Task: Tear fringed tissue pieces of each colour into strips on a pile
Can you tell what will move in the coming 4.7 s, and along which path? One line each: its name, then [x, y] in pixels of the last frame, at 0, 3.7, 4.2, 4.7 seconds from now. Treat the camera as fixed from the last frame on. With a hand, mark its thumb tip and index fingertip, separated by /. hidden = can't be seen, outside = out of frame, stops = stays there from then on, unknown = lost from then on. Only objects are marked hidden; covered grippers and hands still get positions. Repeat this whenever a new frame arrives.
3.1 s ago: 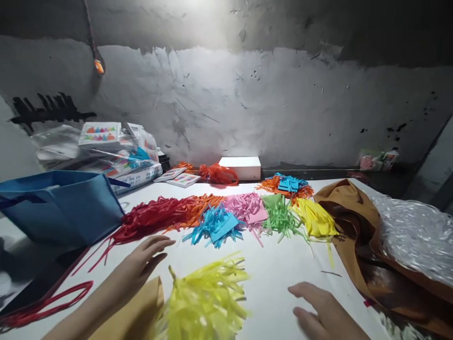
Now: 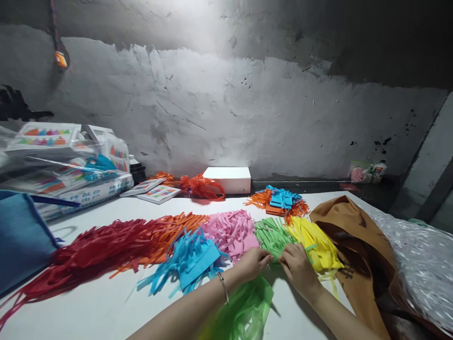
green fringed tissue piece: [276, 251] outside stops

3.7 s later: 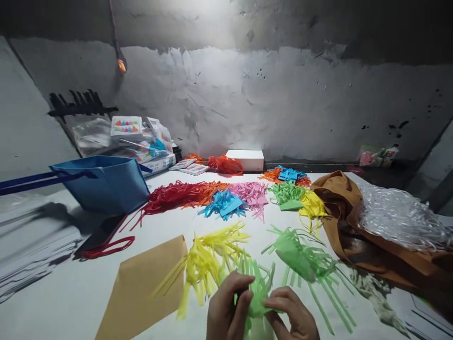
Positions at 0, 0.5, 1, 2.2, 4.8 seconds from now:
green fringed tissue piece: [256, 295] [258, 331] [262, 323] [270, 308] [265, 303]
left hand: [246, 295]/[252, 284] [272, 329]/[272, 330] [264, 318]/[276, 309] [252, 314]/[255, 312] [220, 310]/[224, 297]

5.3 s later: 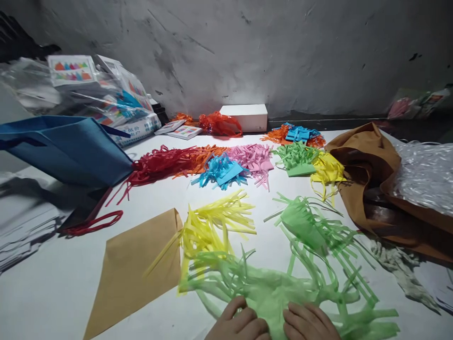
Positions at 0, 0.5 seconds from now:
green fringed tissue piece: [273, 295] [284, 291]
left hand: [262, 328]/[267, 337] [266, 280]/[266, 293]

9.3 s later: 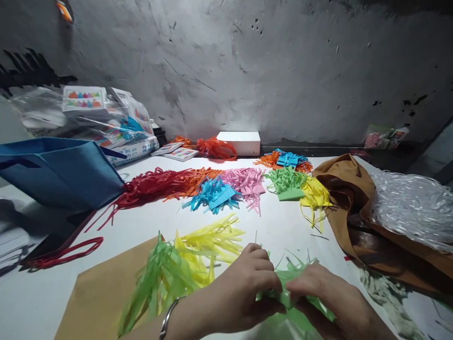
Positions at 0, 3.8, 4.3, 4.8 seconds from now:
green fringed tissue piece: [287, 293] outside outside outside
left hand: [284, 304]/[280, 300] [239, 335]/outside [239, 339]/outside outside
right hand: [299, 301]/[286, 294] [286, 330]/outside outside/[284, 327] [289, 337]/outside

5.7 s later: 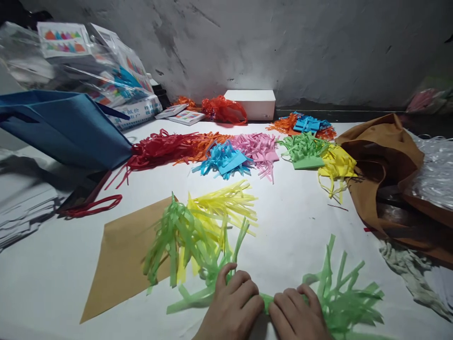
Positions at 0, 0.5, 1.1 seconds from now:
green fringed tissue piece: [267, 302] [279, 307] [277, 304]
left hand: [257, 295]/[260, 310] [247, 292]/[256, 304] [261, 296]/[265, 303]

